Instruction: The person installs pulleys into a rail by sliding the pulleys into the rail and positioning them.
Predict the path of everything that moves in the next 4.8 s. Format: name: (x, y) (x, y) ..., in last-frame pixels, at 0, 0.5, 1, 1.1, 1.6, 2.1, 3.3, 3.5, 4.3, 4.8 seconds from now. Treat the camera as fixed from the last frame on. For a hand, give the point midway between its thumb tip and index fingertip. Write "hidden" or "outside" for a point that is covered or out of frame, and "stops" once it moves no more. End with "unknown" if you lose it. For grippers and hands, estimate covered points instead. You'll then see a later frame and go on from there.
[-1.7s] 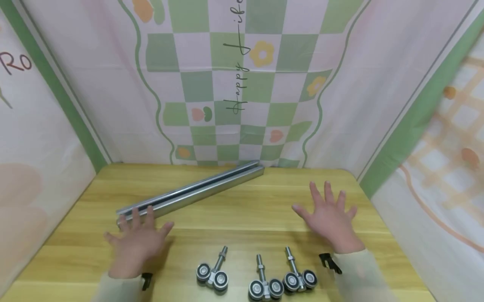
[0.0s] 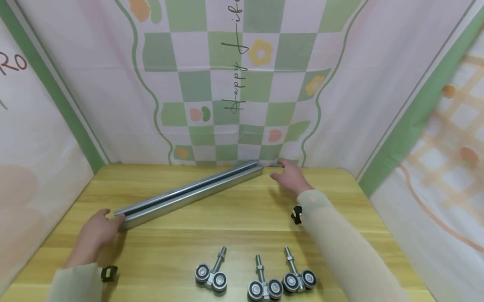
silver metal channel rail: (191, 193) (191, 192) (191, 193) (191, 193) (191, 193) (191, 193) (191, 193) (191, 192) (196, 189) (209, 186)
left hand: (124, 210) (128, 210) (129, 211) (130, 211) (131, 214) (131, 210) (140, 218) (141, 217) (147, 206) (161, 197)
right hand: (284, 166) (269, 168) (267, 166) (266, 166) (265, 169) (267, 167) (262, 169) (263, 170) (266, 169) (280, 175)

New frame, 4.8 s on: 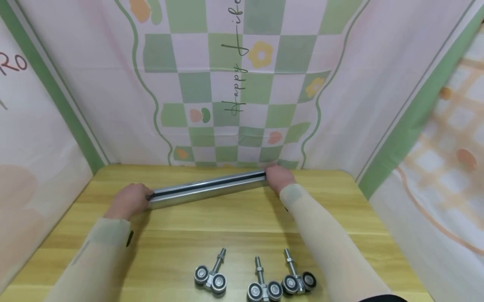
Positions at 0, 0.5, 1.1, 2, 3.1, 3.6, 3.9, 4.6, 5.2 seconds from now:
silver metal channel rail: (209, 188) (223, 184) (230, 183) (231, 189) (231, 196) (232, 201) (232, 203) (234, 206) (235, 206)
left hand: (161, 199) (178, 189) (184, 186) (184, 190) (182, 197) (181, 201) (180, 204) (177, 200) (174, 204)
right hand: (280, 176) (294, 176) (300, 179) (304, 185) (308, 195) (309, 197) (310, 202) (313, 197) (315, 201)

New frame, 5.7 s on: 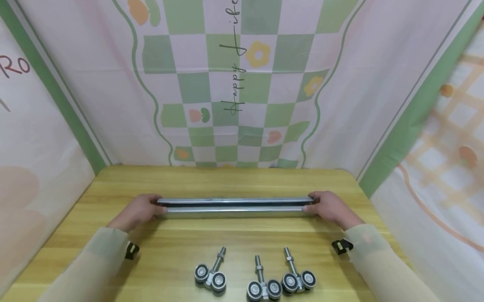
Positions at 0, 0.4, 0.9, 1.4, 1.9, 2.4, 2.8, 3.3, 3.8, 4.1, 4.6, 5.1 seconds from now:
right hand: (316, 202) (316, 203) (317, 205) (318, 210) (320, 207) (324, 209) (306, 230) (295, 250) (293, 256) stops

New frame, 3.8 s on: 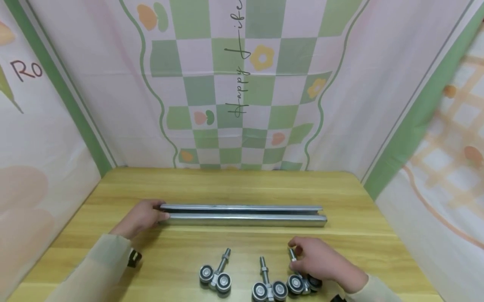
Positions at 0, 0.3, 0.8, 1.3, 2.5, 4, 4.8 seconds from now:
metal pulley with threaded bolt: (301, 278) (301, 278) (301, 278) (303, 278) (303, 278) (315, 261) (310, 250)
right hand: (297, 258) (298, 259) (298, 260) (301, 259) (300, 257) (319, 238) (321, 238)

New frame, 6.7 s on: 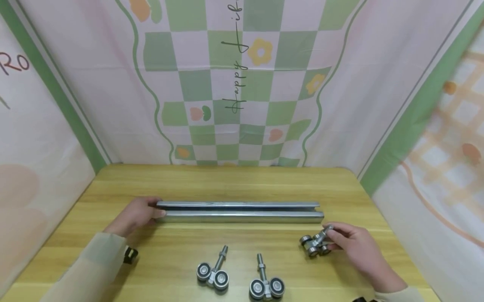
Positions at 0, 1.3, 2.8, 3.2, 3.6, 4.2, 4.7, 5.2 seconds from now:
metal pulley with threaded bolt: (316, 242) (348, 220) (332, 212) (328, 211) (328, 211) (329, 211) (329, 211) (318, 210)
right hand: (334, 227) (369, 205) (355, 200) (346, 199) (347, 197) (346, 198) (345, 198) (333, 197)

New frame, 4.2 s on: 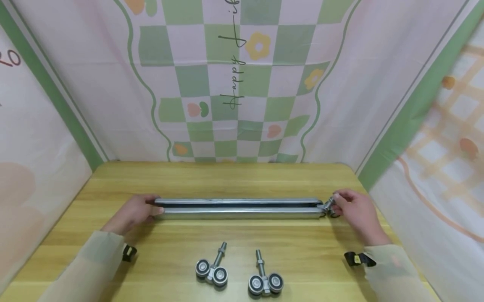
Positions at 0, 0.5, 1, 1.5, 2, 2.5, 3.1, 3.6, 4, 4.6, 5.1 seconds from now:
metal pulley with threaded bolt: (327, 206) (327, 206) (316, 205) (314, 205) (301, 204) (288, 204) (276, 204) (266, 204) (257, 204) (245, 204) (232, 204)
right hand: (344, 194) (343, 194) (332, 193) (330, 193) (315, 194) (301, 194) (288, 195) (277, 196) (267, 196) (255, 198) (242, 197)

